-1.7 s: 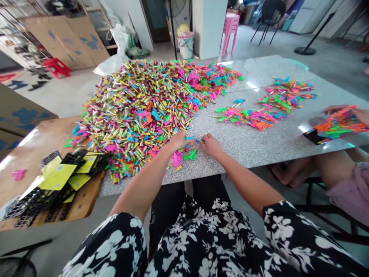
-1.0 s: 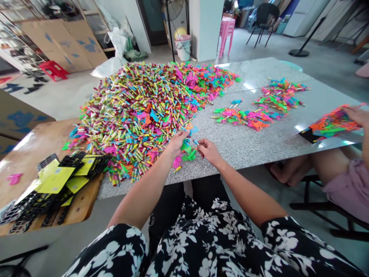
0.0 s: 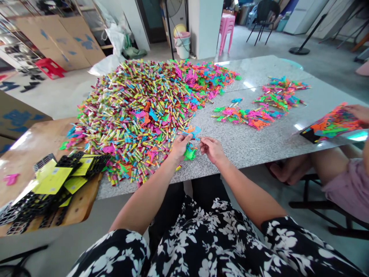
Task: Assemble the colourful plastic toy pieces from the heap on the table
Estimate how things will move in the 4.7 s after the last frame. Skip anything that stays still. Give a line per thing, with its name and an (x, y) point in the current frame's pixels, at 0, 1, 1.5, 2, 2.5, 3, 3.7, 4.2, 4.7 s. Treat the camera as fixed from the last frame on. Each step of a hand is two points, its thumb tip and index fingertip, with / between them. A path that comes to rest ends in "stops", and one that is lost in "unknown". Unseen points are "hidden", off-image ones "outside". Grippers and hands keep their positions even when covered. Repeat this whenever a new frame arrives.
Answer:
green toy gun: hidden (184, 151) (180, 145) (178, 140) (181, 141) (190, 143) hidden hidden hidden
green toy gun: (190, 155) (190, 155) (190, 155) (190, 155) (190, 155) (190, 155) (180, 150) (175, 142) (180, 142)
pink toy tube: hidden hidden hidden hidden hidden hidden hidden (183, 141) (192, 134)
left hand: (193, 134)/(190, 138) (185, 146)/(183, 141) (177, 141)/(171, 145) (175, 137)/(171, 139) (178, 140)/(174, 139) (187, 144)/(184, 143) (186, 153)/(187, 148) (171, 137)/(172, 135) (177, 137)/(177, 137)
right hand: (201, 139)/(199, 140) (203, 133)/(202, 131) (188, 147)/(188, 148) (184, 147)/(185, 148) (189, 143)/(188, 144) (197, 142)/(198, 144) (182, 136)/(182, 135) (185, 146)/(185, 142) (190, 138)/(191, 140)

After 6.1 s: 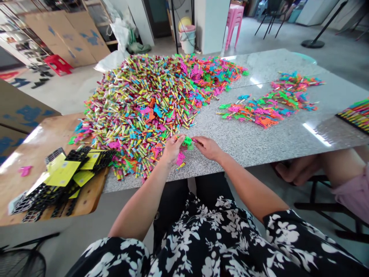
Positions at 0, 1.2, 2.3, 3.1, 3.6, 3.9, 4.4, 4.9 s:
pink toy gun: (180, 158) (180, 158) (180, 158) (180, 158) (180, 158) (180, 158) (176, 149) (174, 145)
orange toy gun: hidden hidden (185, 143) (194, 152) (194, 157) (198, 158) hidden hidden
left hand: (186, 135)/(184, 137) (178, 131)/(173, 130) (186, 150)/(184, 150) (190, 153)/(191, 153) (192, 156)/(190, 157) (195, 158)/(194, 157) (180, 141)/(178, 141) (173, 135)/(171, 136)
right hand: (194, 144)/(189, 142) (193, 135)/(191, 135) (195, 142)/(197, 142) (197, 146)/(194, 145) (198, 152)/(197, 152) (203, 154)/(203, 154) (191, 139)/(191, 137) (182, 144)/(183, 143)

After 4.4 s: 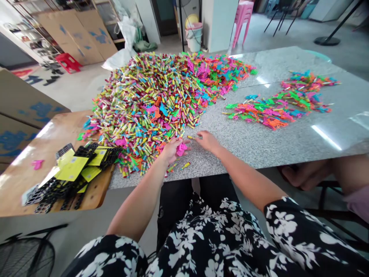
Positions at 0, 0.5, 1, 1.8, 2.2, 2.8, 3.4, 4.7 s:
pink toy gun: (181, 148) (178, 145) (181, 144) (198, 142) hidden hidden hidden hidden
yellow toy tube: (191, 138) (187, 142) (190, 142) (199, 147) hidden hidden hidden hidden
handful of colourful toy guns: hidden hidden hidden hidden hidden (205, 95) (200, 100) (174, 132)
pile of assembled toy guns: (262, 112) (262, 112) (262, 112) (262, 112) (262, 112) (262, 112) (262, 112) (296, 104)
left hand: (185, 140)/(183, 140) (179, 135)/(176, 135) (181, 135)/(180, 135) (192, 137)/(191, 137) (194, 114)/(193, 103) (210, 96)/(211, 89) (202, 108)/(205, 103) (171, 139)/(169, 135)
right hand: (196, 139)/(196, 137) (187, 143)/(188, 143) (190, 143)/(191, 143) (200, 149)/(200, 151) (238, 123)/(236, 123) (227, 131)/(224, 134) (228, 131)/(224, 133) (249, 98)/(254, 97)

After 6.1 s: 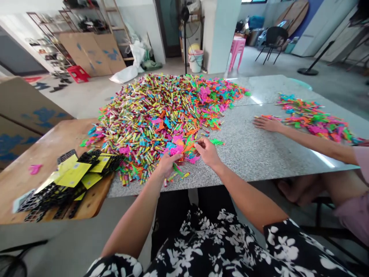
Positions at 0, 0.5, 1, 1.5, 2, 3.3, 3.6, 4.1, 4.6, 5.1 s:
handful of colourful toy guns: (178, 148) (178, 146) (178, 146) (180, 146) (180, 149) (180, 146) (180, 146) (182, 146) (186, 152) (181, 151)
green toy gun: hidden (194, 147) (194, 149) (197, 151) (259, 128) stops
orange toy gun: hidden hidden hidden hidden (187, 148) (192, 145) (192, 146) (194, 147) (198, 151) (252, 125)
left hand: (184, 154)/(183, 152) (186, 149)/(185, 151) (189, 149)/(186, 150) (193, 150)/(188, 152) (186, 152)/(185, 155) (192, 151)/(187, 155) (192, 152)/(187, 156) (194, 153)/(188, 156) (197, 159)/(189, 161) (188, 152)/(188, 157)
right hand: (194, 143)/(197, 144) (192, 155)/(194, 154) (197, 151)/(195, 152) (196, 155)/(199, 161) (229, 137)/(227, 138) (198, 148)/(199, 147) (200, 150)/(200, 148) (199, 152)/(201, 150) (201, 154)/(201, 152) (235, 131)/(235, 128)

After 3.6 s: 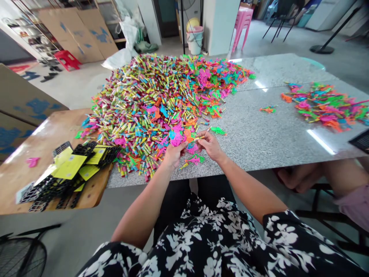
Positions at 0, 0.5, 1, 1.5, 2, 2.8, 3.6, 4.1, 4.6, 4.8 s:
handful of colourful toy guns: (177, 136) (178, 136) (183, 142) (178, 142) (176, 141) (181, 142) (182, 143) hidden hidden hidden
orange toy gun: (188, 135) (190, 137) (196, 141) (256, 111) (269, 112) stops
blue toy gun: (172, 135) (174, 135) (176, 136) (178, 136) (180, 137) (189, 139) (191, 139) (196, 141) (258, 101) (258, 101)
pink toy gun: hidden hidden hidden hidden hidden hidden hidden (191, 143) (180, 146) (180, 146)
left hand: (190, 142)/(185, 146) (191, 143)/(185, 147) (194, 149)/(187, 152) (186, 143)/(185, 147) (183, 144)/(182, 147) (189, 144)/(185, 150) (191, 146)/(186, 152) (200, 148)/(192, 155) (184, 147)/(187, 147) (186, 147)/(186, 151)
right hand: (198, 140)/(198, 137) (197, 142)/(199, 140) (199, 144)/(199, 142) (236, 119)/(236, 115) (203, 130)/(201, 128) (194, 142)/(192, 143) (196, 145)/(194, 146) (200, 144)/(201, 144) (209, 123)/(207, 122) (198, 131)/(194, 126)

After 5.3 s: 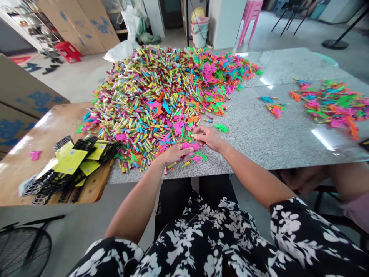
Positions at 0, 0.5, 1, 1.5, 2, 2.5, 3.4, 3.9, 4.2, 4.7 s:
pink toy gun: (191, 146) (197, 155) (200, 152) (282, 90) stops
green toy gun: (221, 128) (221, 128) (221, 128) (221, 128) (208, 131) (180, 133) (188, 131) (190, 133) (200, 138) (278, 115)
left hand: (195, 151)/(188, 157) (200, 157)/(189, 161) (202, 159)/(191, 163) (200, 158)/(197, 150) (196, 143)/(193, 138) (185, 137)/(183, 137) (192, 133)/(188, 141) (198, 139)/(192, 146) (207, 142)/(201, 149) (203, 135)/(201, 131)
right hand: (194, 137)/(193, 135) (195, 144)/(194, 144) (199, 150)/(199, 152) (255, 116)/(252, 120) (212, 136)/(211, 137) (207, 121)/(207, 119) (198, 133)/(198, 133) (199, 132)/(199, 133) (206, 138)/(207, 138) (239, 116)/(237, 116)

